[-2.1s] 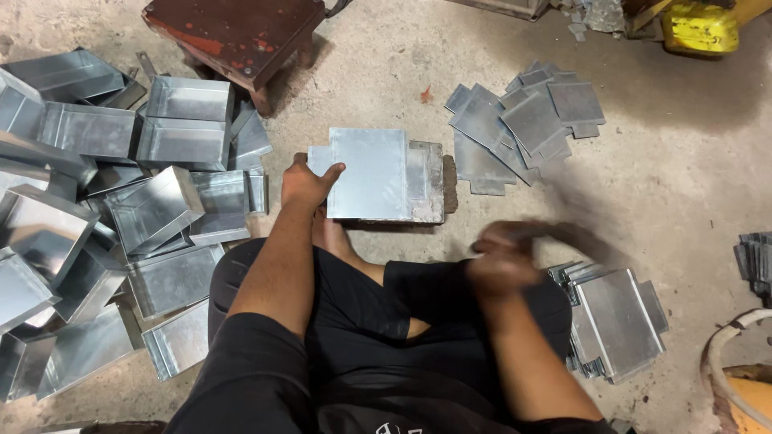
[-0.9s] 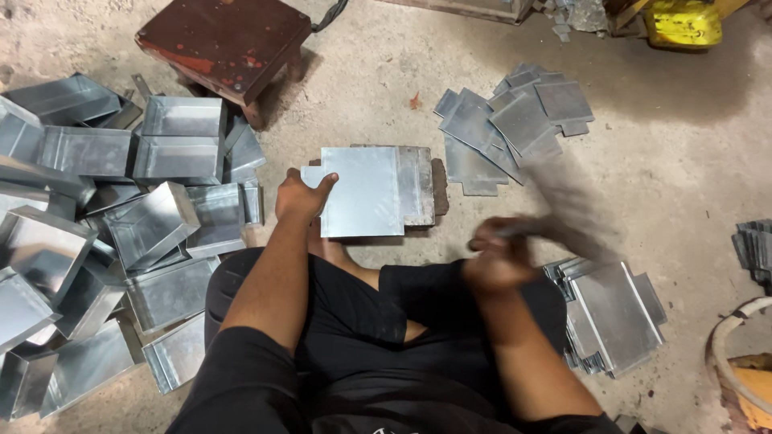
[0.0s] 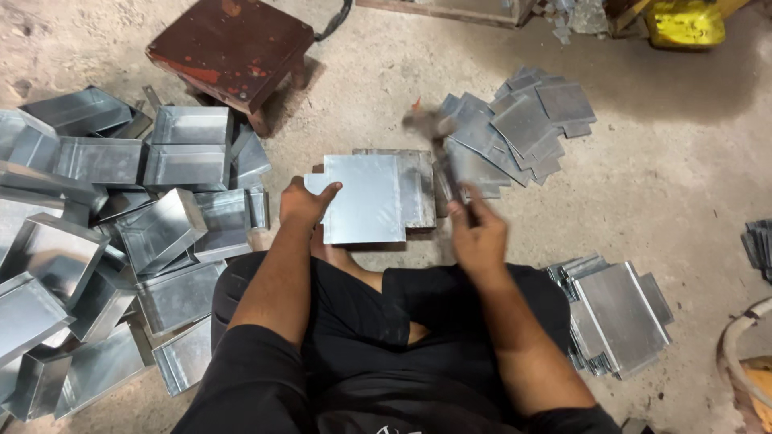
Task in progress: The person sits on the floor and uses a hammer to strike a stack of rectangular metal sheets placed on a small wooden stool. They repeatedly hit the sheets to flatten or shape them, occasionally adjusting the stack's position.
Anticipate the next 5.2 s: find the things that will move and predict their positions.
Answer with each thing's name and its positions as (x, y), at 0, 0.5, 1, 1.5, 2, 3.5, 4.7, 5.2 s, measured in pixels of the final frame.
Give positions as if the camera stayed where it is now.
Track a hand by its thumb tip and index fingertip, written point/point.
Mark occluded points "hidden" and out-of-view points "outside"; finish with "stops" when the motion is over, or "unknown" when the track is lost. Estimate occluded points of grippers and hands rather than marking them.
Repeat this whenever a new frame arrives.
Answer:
hammer: (443, 159) (416, 191) (430, 195) (547, 192) (549, 155) (462, 153) (432, 202) (415, 219)
notched metal sheet: (364, 199) (362, 203) (364, 203) (364, 205) (365, 205) (357, 209) (352, 202) (344, 195)
left hand: (341, 190)/(308, 193) (343, 189)/(305, 189) (344, 191)/(308, 197) (342, 194)/(308, 200) (342, 195)/(309, 201) (337, 193)/(302, 200) (325, 184)/(294, 192) (312, 180)/(285, 193)
right hand: (454, 211)/(463, 189) (428, 229)/(434, 208) (430, 220)/(440, 196) (484, 217)/(496, 190) (494, 204)/(507, 178) (460, 210)/(469, 188) (441, 245)/(450, 225) (425, 257)/(429, 239)

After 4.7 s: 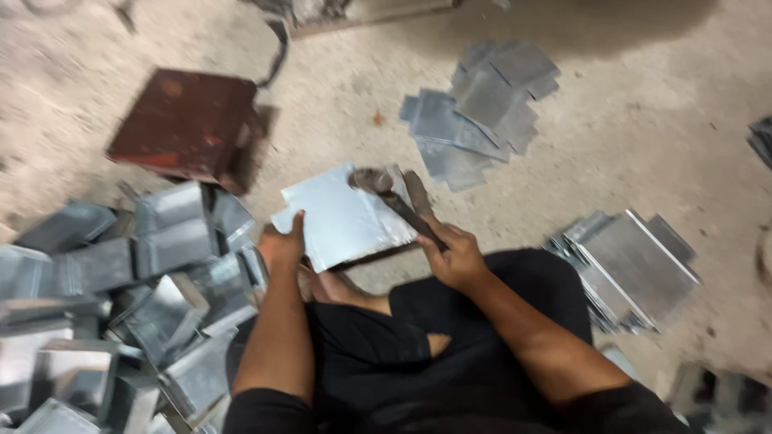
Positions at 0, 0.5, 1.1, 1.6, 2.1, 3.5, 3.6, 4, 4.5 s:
hammer: (396, 205) (388, 224) (408, 217) (409, 226) (414, 210) (414, 210) (396, 209) (404, 204) (581, 183)
notched metal sheet: (341, 217) (331, 213) (313, 148) (489, 83) stops
notched metal sheet: (637, 265) (637, 265) (637, 265) (637, 265) (637, 265) (319, 224) (312, 213) (298, 206) (301, 208)
left hand: (303, 213)/(278, 228) (291, 212)/(271, 232) (283, 195)/(303, 193) (326, 222)/(323, 223) (319, 223)/(314, 228) (281, 222)/(291, 218) (280, 222)/(285, 221) (274, 209)/(254, 225) (289, 205)/(250, 224)
right hand: (423, 240)/(425, 218) (413, 255)/(413, 236) (421, 255)/(421, 224) (416, 254)/(424, 233) (567, 209)/(622, 187) (382, 241)/(357, 228) (396, 230)/(391, 214) (412, 232)/(416, 217) (542, 211)/(574, 169)

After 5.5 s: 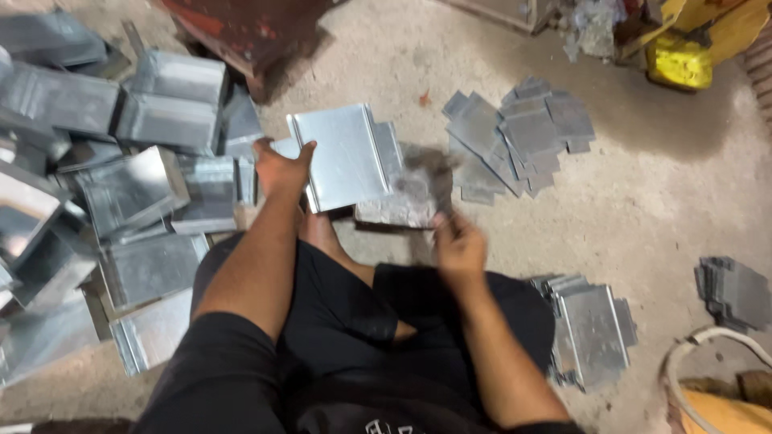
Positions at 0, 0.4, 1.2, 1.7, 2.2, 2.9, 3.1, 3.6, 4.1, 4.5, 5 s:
hammer: (440, 195) (600, 309) (412, 215) (623, 332) (682, 289) (662, 337) (417, 214) (605, 334) (681, 322) (429, 197) (502, 254)
notched metal sheet: (340, 157) (346, 161) (345, 161) (346, 163) (351, 166) (351, 167) (353, 167) stops
left hand: (314, 142)/(266, 138) (320, 146)/(272, 141) (323, 145)/(274, 139) (322, 146)/(275, 141) (325, 145)/(280, 140) (327, 148)/(282, 141) (327, 147)/(282, 139) (329, 148)/(284, 139) (329, 149)/(286, 140) (330, 146)/(285, 137) (334, 149)/(292, 138)
right hand: (437, 220)/(439, 214) (530, 276)/(533, 244) (422, 232)/(418, 236) (545, 288)/(530, 253) (708, 326)/(696, 266) (623, 327)/(596, 278) (430, 236)/(430, 239) (520, 283)/(505, 256) (632, 323)/(623, 275) (435, 228)/(429, 236) (496, 267)/(481, 247)

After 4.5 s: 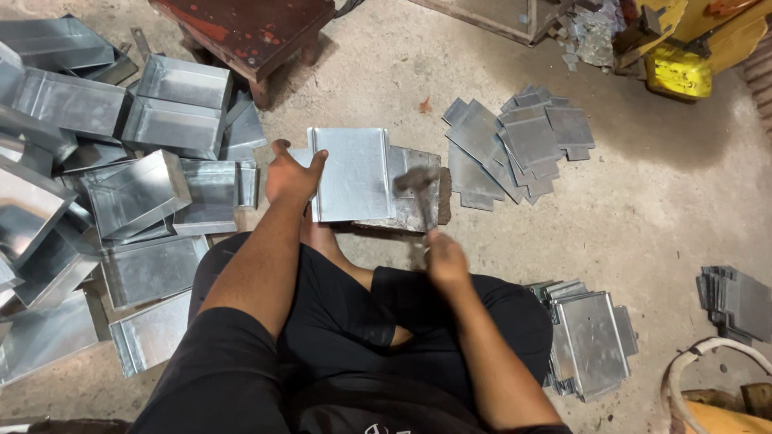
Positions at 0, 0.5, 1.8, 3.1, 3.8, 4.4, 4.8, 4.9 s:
hammer: (425, 203) (496, 257) (468, 224) (475, 217) (408, 205) (444, 207) (672, 279) (648, 338)
notched metal sheet: (350, 174) (354, 174) (359, 184) (355, 188) (354, 190) stops
left hand: (326, 154)/(282, 145) (330, 157)/(289, 146) (337, 164)/(296, 147) (336, 167)/(296, 149) (336, 169)/(295, 146) (336, 172)/(296, 149) stops
right hand: (431, 233)/(425, 242) (490, 270)/(476, 251) (462, 262)/(452, 245) (463, 252)/(458, 243) (428, 236)/(429, 239) (446, 244)/(445, 238) (615, 279)/(595, 252) (608, 335)/(591, 284)

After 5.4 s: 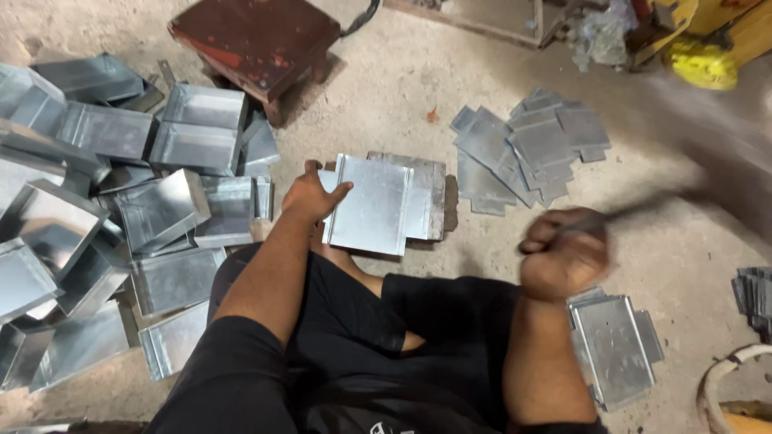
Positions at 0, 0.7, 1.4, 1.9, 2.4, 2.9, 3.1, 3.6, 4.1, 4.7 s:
hammer: (663, 199) (686, 288) (658, 321) (521, 163) (428, 197) (442, 198) (456, 201) (465, 214) (440, 224) (454, 220)
notched metal sheet: (368, 205) (370, 215) (366, 215) (367, 213) (366, 216) (359, 217) (351, 213) (357, 210) (357, 209) (348, 201)
left hand: (352, 192)/(313, 169) (352, 195)/(315, 174) (351, 197)/(313, 174) (353, 203)/(313, 180) (350, 203)/(310, 175) (332, 191)/(306, 197) (318, 184)/(301, 188) (318, 180)/(313, 183) (316, 176)/(308, 179) (304, 169)/(297, 176)
right hand: (575, 251)/(556, 239) (624, 288)/(601, 252) (585, 307)/(571, 263) (486, 222)/(480, 220) (439, 235)/(442, 234) (446, 231)/(438, 246) (457, 231)/(449, 242) (461, 237)/(475, 209) (447, 243)/(456, 220) (452, 241)/(462, 222)

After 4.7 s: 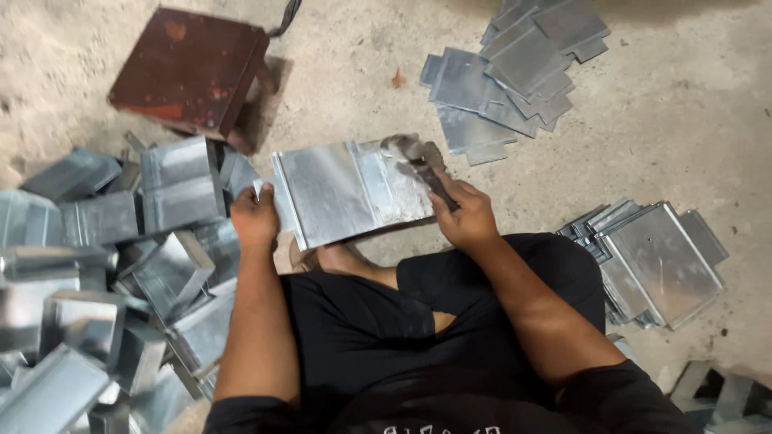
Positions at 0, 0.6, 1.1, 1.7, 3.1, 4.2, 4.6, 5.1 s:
hammer: (428, 175) (411, 190) (451, 183) (474, 169) (424, 195) (702, 277) (487, 127) (413, 161)
notched metal sheet: (328, 194) (323, 195) (329, 163) (361, 188) (335, 165) (344, 173) stops
left hand: (270, 185)/(270, 193) (260, 188)/(263, 199) (287, 200)/(280, 195) (317, 198)/(296, 206) (305, 173)/(277, 190) (312, 178)/(288, 192) stops
right hand: (434, 198)/(437, 173) (425, 207)/(426, 188) (448, 186)/(450, 198) (462, 178)/(465, 181) (441, 232)/(441, 221) (615, 266)/(563, 221) (502, 187)/(496, 204) (446, 199)/(447, 206)

